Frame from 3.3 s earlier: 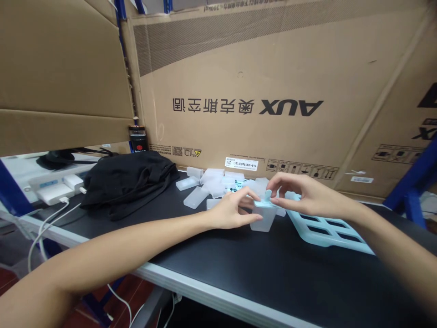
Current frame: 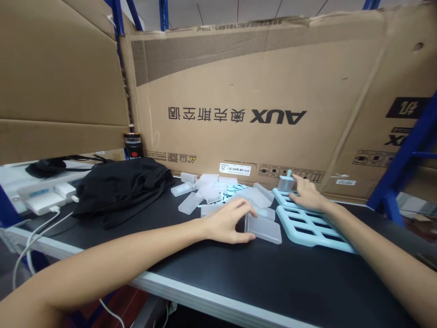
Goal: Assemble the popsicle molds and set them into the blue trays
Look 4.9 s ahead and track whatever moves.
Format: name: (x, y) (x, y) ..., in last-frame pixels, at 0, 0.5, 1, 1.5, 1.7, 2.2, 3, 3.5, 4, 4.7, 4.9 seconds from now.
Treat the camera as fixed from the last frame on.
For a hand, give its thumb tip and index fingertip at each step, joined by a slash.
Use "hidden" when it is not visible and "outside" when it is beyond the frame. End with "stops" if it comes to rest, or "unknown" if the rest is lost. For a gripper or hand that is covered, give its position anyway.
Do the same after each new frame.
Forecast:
clear popsicle mold cup: (264, 229) (246, 214) (243, 201) (238, 206) (238, 207) (239, 206) (242, 201) (249, 208) (246, 215) (241, 237) (240, 237)
blue slotted mold lid: hidden hidden hidden (252, 214) (252, 214) (252, 214) (253, 221) (259, 207) (250, 217) (247, 238) (246, 239)
clear popsicle mold cup: (265, 213) (265, 213) (259, 205) (268, 199) (273, 203) (267, 217) stops
left hand: (254, 237)/(256, 218) (250, 227)/(250, 201) (240, 214)/(245, 196) (234, 213)/(243, 202) (233, 212)/(242, 203) (234, 212)/(242, 197) (237, 208)/(239, 185) (247, 224)/(245, 189) (242, 222)/(247, 207) (248, 256)/(254, 238) (249, 259)/(254, 238)

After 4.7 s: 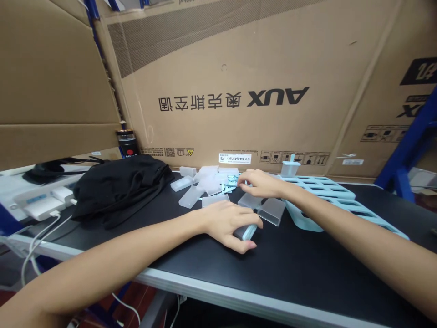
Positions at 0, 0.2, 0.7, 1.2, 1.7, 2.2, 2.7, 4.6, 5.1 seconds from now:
clear popsicle mold cup: (242, 231) (241, 232) (244, 223) (248, 214) (254, 228) (259, 227) (255, 217) (305, 168) (305, 172)
blue slotted mold lid: (250, 232) (249, 233) (252, 224) (253, 206) (257, 218) (263, 216) (257, 204) (310, 161) (308, 164)
blue popsicle stick: hidden hidden hidden hidden hidden (231, 184) (258, 182) (316, 156) (312, 158)
left hand: (253, 248)/(259, 228) (255, 251)/(259, 228) (256, 245)/(267, 216) (255, 232)/(251, 201) (257, 238)/(257, 215) (256, 238)/(264, 213) (258, 231)/(261, 190) (251, 217)/(252, 211) (248, 213)/(249, 205)
right hand: (244, 186)/(240, 189) (239, 191)/(233, 190) (242, 187)/(239, 187) (237, 194)/(234, 193) (241, 188)/(235, 190) (243, 192)/(234, 190) (268, 183)/(264, 184) (318, 163)/(318, 156) (309, 173)/(310, 163)

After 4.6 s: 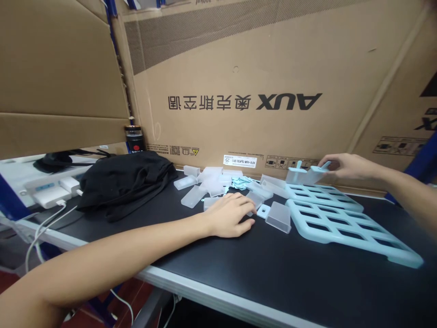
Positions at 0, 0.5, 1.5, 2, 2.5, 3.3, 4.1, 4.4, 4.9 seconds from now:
clear popsicle mold cup: (256, 198) (256, 198) (250, 204) (256, 200) (258, 207) (243, 205) (247, 214) (243, 203) (242, 222)
blue slotted mold lid: (263, 210) (263, 210) (263, 210) (263, 210) (263, 210) (263, 210) (268, 204) (267, 197) (248, 221)
clear popsicle mold cup: (279, 217) (279, 217) (277, 223) (274, 225) (281, 214) stops
left hand: (254, 222)/(256, 216) (251, 218)/(252, 209) (250, 212)/(249, 204) (246, 185)/(244, 187) (256, 209)/(248, 198) (249, 216)/(253, 180) (257, 235)/(258, 193) (257, 219)/(248, 176) (257, 241)/(256, 210)
right hand: (327, 172)/(327, 165) (316, 181)/(318, 171) (281, 241)/(265, 212) (274, 236)/(264, 217) (262, 207)/(264, 213) (260, 222)/(255, 205) (274, 212)/(281, 215) (270, 203)/(275, 210) (248, 218)/(253, 243)

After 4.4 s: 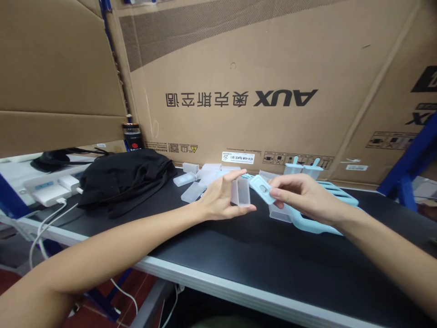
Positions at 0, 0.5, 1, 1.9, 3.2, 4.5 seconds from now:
clear popsicle mold cup: (240, 191) (238, 210) (242, 225) (250, 218) (255, 214) (296, 176)
blue slotted mold lid: (263, 189) (245, 212) (249, 224) (253, 208) (259, 201) (302, 160)
blue popsicle stick: hidden hidden hidden hidden (243, 173) (312, 151)
left hand: (254, 211)/(246, 170) (255, 232)/(254, 203) (256, 242)/(258, 221) (257, 236)/(255, 207) (258, 226)/(262, 195) (259, 222)/(262, 197)
right hand: (267, 195)/(272, 202) (246, 210)/(251, 234) (244, 180)/(239, 178) (243, 176)/(237, 177) (250, 176)/(247, 177) (310, 166)/(300, 161)

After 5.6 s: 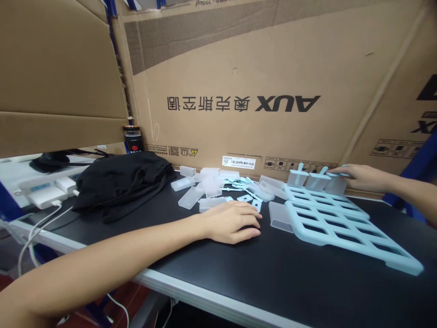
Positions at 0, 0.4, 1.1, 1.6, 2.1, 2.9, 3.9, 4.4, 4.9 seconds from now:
clear popsicle mold cup: (281, 217) (281, 217) (281, 217) (273, 232) (277, 231) (256, 218) (255, 215) (256, 214) (250, 220)
blue slotted mold lid: (256, 205) (256, 205) (256, 205) (254, 213) (252, 223) (254, 233) (254, 228) (253, 228) (257, 234)
left hand: (259, 235)/(260, 230) (260, 236)/(260, 232) (256, 231)/(254, 218) (258, 231)/(251, 222) (251, 232)/(245, 227) (249, 237)/(246, 213) (250, 230)/(255, 197) (254, 225)/(264, 183) (248, 230)/(261, 211)
right hand: (340, 176)/(330, 173) (326, 193)/(333, 175) (307, 181)/(307, 176) (269, 233)/(260, 211) (274, 242)/(259, 208) (259, 221)/(248, 202) (259, 222)/(249, 200) (260, 223)/(249, 204) (258, 203)/(249, 202)

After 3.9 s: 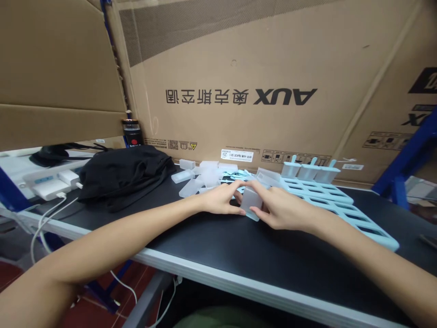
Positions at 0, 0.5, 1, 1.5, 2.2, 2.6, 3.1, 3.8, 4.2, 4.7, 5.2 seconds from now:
clear popsicle mold cup: (251, 202) (251, 202) (247, 206) (245, 201) (246, 195) (246, 199) (242, 196) (287, 172) (288, 174) (290, 173) (291, 172)
blue slotted mold lid: (250, 215) (249, 214) (252, 219) (253, 207) (254, 191) (251, 192) (247, 186) (291, 162) (292, 166) stops
blue popsicle stick: hidden hidden hidden hidden hidden (253, 181) (249, 177) (294, 155) (299, 162) stops
blue slotted mold lid: hidden hidden hidden (256, 191) (272, 206) (272, 206) (272, 206) (272, 206) (272, 206) (272, 206) (266, 205)
clear popsicle mold cup: (205, 191) (205, 191) (205, 191) (205, 191) (205, 191) (205, 191) (205, 191) (205, 191) (205, 191) (219, 193) (231, 194)
left hand: (246, 217)/(251, 187) (250, 212)/(260, 173) (244, 216)/(257, 199) (243, 209)/(243, 202) (246, 203)/(251, 184) (248, 204)/(244, 191) (248, 201)/(238, 185) (245, 201)/(244, 192) (243, 204)/(244, 199) (237, 198)/(232, 195) (238, 203)/(234, 192)
right hand: (255, 209)/(245, 190) (256, 210)/(246, 193) (254, 193)/(246, 192) (258, 192)/(253, 192) unknown

